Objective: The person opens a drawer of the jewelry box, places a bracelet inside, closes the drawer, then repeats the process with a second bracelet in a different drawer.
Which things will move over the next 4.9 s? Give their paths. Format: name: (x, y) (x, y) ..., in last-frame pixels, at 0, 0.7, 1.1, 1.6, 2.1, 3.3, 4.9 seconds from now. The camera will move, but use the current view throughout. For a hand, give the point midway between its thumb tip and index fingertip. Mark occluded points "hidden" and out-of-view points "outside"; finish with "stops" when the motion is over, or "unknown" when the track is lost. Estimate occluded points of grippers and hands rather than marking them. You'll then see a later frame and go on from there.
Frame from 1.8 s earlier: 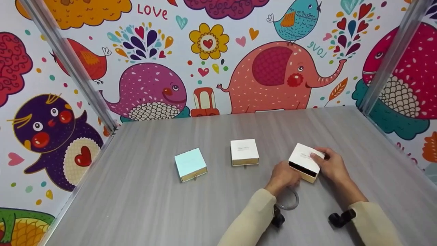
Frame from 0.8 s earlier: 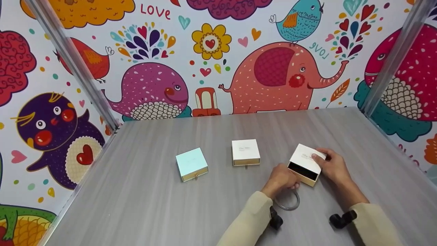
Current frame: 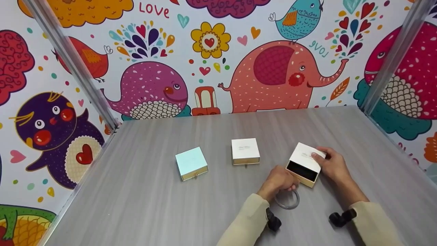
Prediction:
left hand: (295, 187) (295, 190) (293, 192) (293, 193) (293, 194) (288, 195) (277, 189)

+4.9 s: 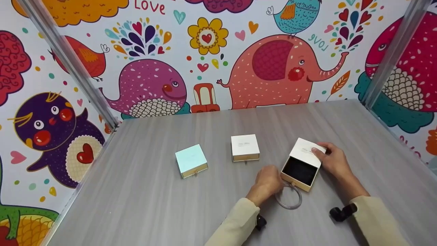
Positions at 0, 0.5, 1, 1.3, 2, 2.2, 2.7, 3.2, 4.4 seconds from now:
translucent lilac bracelet: (289, 197) (293, 202) (298, 198) (301, 188) (306, 174) (306, 172) (304, 173) (304, 172) (300, 171)
left hand: (277, 185) (284, 193) (289, 188) (292, 183) (296, 170) (296, 170) (295, 171) (295, 169) (290, 168)

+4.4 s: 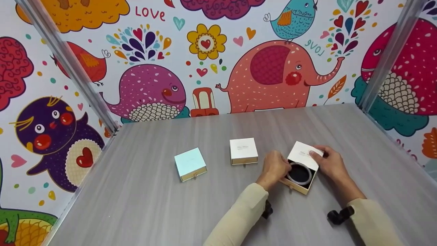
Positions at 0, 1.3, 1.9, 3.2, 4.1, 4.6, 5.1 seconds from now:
left hand: (288, 171) (285, 169) (285, 170) (293, 191) stops

